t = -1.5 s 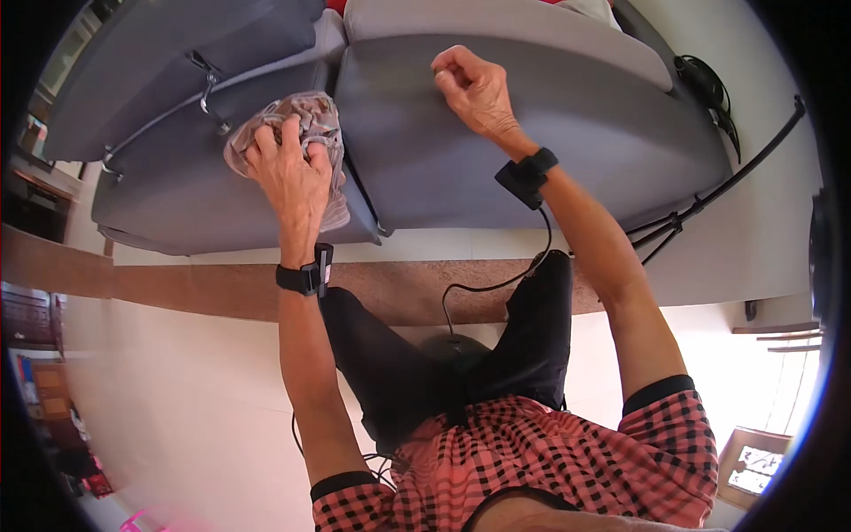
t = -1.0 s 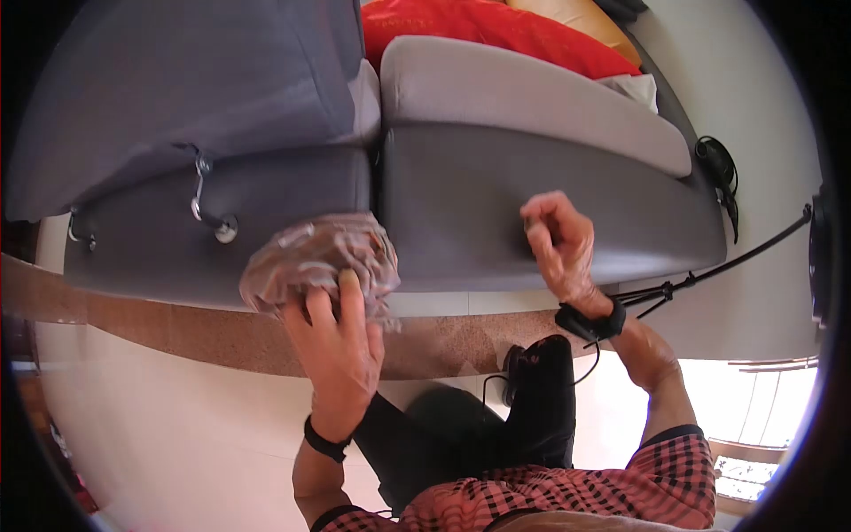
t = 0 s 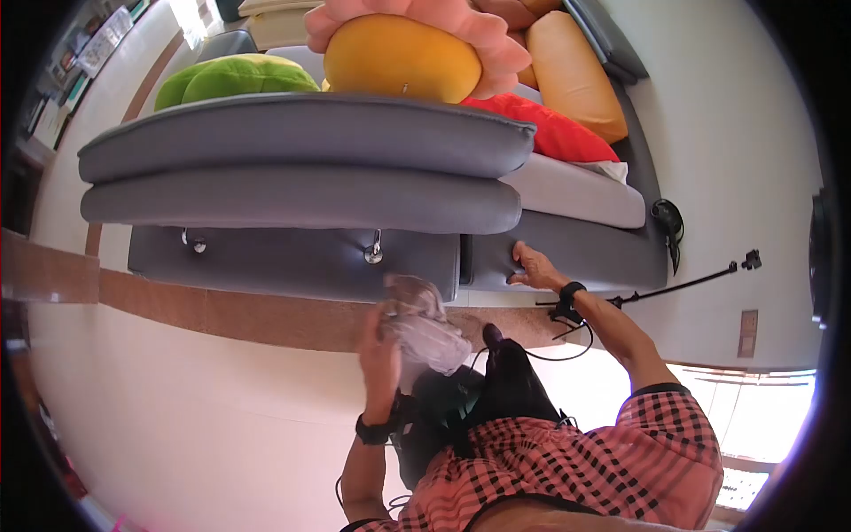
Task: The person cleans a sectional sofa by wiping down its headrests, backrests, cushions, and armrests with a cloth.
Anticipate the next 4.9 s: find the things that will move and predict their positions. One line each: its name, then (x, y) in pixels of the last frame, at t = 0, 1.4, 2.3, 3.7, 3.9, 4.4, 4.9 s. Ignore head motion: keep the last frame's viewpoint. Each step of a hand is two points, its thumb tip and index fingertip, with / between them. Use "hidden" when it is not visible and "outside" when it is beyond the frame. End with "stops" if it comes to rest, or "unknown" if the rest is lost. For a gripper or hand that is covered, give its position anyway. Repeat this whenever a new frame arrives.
striped grey-brown cloth: (422, 323) (536, 193) (486, 86) (234, 87) (162, 98) (116, 130) (208, 96)
left hand: (390, 332)/(389, 306) (560, 204)/(571, 164) (326, 144)/(312, 113) (344, 175)/(327, 150) (344, 180)/(324, 155) (349, 183)/(330, 164) (356, 197)/(339, 164)
right hand: (510, 283)/(518, 257) (549, 217)/(539, 208) (507, 110)/(494, 106) (176, 91)/(214, 87) (121, 89)/(151, 86) (96, 133)/(107, 118) (237, 104)/(253, 88)

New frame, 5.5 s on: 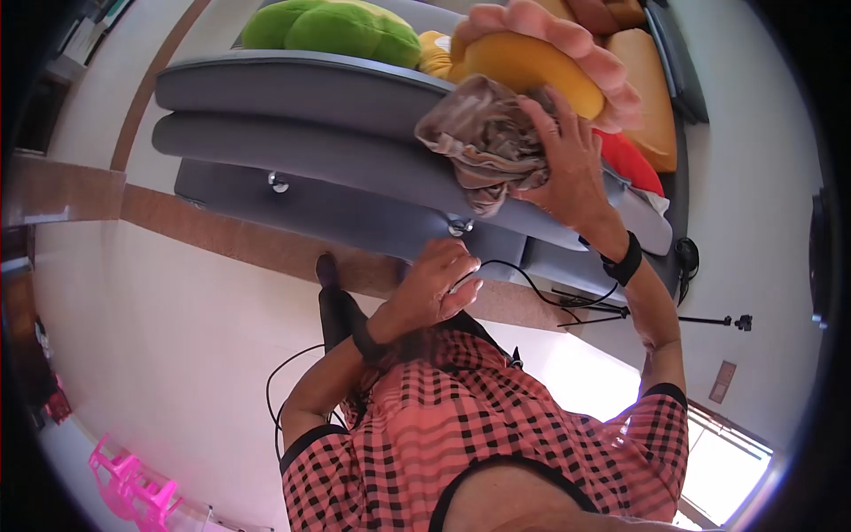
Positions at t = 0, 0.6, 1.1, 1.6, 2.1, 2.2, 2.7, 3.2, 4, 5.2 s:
striped grey-brown cloth: (481, 140) (197, 126) (162, 146) (366, 189) (308, 222) (286, 235) (165, 174) (382, 203) (371, 211) (208, 178)
left hand: (475, 285)/(478, 269) (298, 262)/(296, 248) (269, 262)/(270, 251) (365, 273)/(369, 257) (334, 267)/(331, 248) (319, 267)/(311, 248) (192, 172)/(185, 169) (411, 209)/(411, 205) (423, 221)/(428, 213) (231, 162)/(219, 150)
right hand: (524, 182)/(526, 104) (214, 149)/(200, 114) (153, 166)/(144, 148) (375, 224)/(346, 208) (329, 265)/(295, 225) (312, 278)/(279, 243) (410, 260)/(399, 248) (426, 256)/(423, 249) (423, 253)/(421, 248) (426, 247)/(424, 247)

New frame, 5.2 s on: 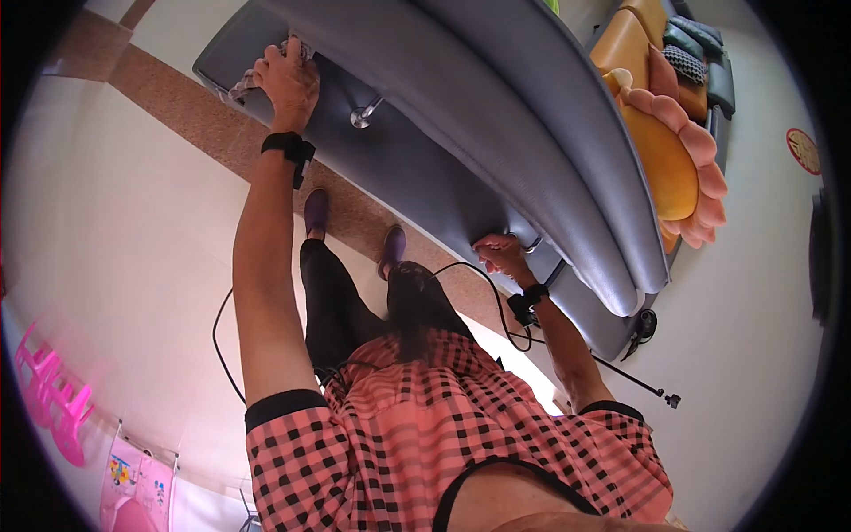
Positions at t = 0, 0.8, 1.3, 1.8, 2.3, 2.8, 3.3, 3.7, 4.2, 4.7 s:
striped grey-brown cloth: (266, 69) (314, 131) (296, 86) (364, 168) (271, 98) (443, 210) (419, 163) (467, 226) (401, 188) (409, 182)
left hand: (307, 63)/(300, 41) (298, 190)/(293, 167) (300, 83)/(294, 53) (394, 206)/(395, 170) (234, 97)/(220, 80) (413, 229)/(408, 199) (413, 141)/(390, 123) (488, 229)/(488, 200) (355, 187)/(356, 169) (369, 184)/(359, 166)
right hand: (479, 249)/(475, 247) (477, 249)/(475, 249) (478, 252)/(475, 251) (476, 249)/(472, 248) (483, 249)/(480, 250) (478, 249)/(475, 251) (466, 246)/(462, 245) (469, 245)/(471, 247) (472, 245)/(469, 248) (490, 248)/(493, 258)

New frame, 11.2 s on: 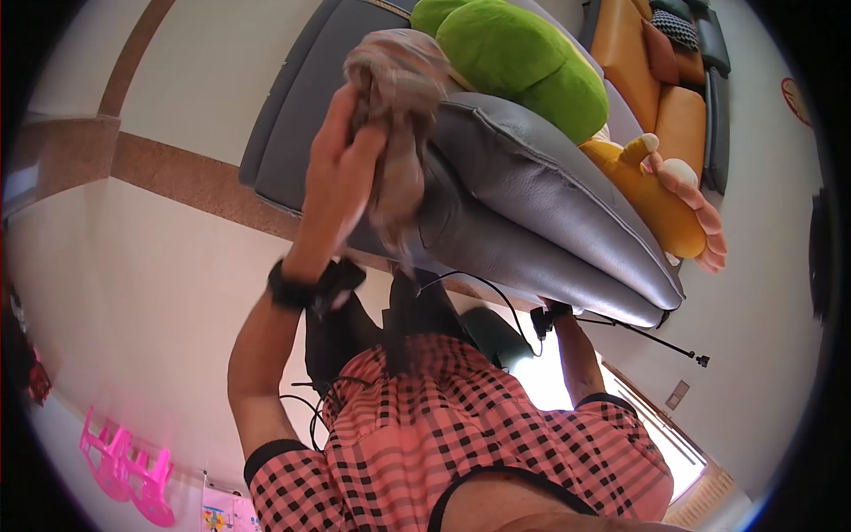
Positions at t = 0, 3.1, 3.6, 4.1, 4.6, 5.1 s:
striped grey-brown cloth: (396, 120) (634, 199) (631, 233) (469, 177) (246, 256) (239, 148)
left hand: (376, 128)/(379, 90) (642, 241)/(666, 228) (625, 296)/(647, 287) (455, 237)/(492, 211) (236, 257)/(237, 253) (257, 146)/(241, 132)

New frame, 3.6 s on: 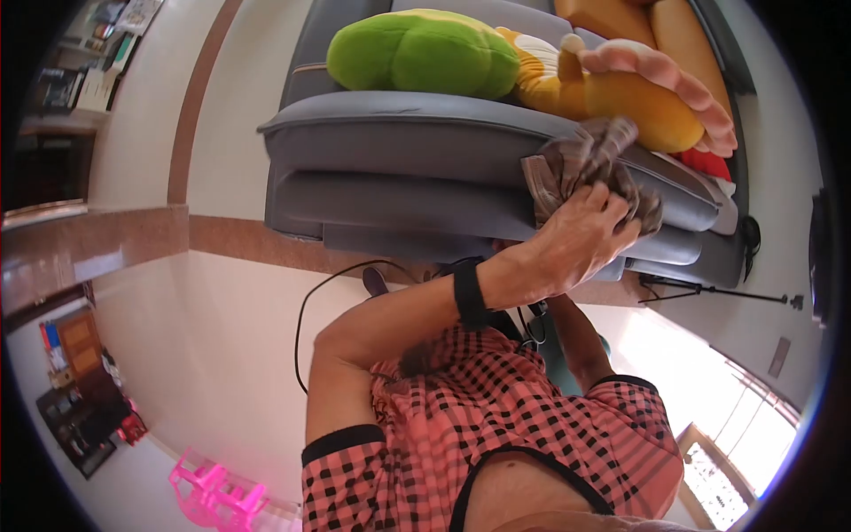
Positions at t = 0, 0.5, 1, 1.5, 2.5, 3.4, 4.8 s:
striped grey-brown cloth: (589, 173) (391, 181) (306, 296) (281, 212) (330, 325) (348, 353) (329, 238)
left hand: (610, 242)/(633, 224) (403, 231)/(413, 200) (297, 298)/(299, 295) (295, 208)/(279, 200) (330, 328)/(327, 319) (340, 357)/(341, 348) (324, 253)/(329, 234)

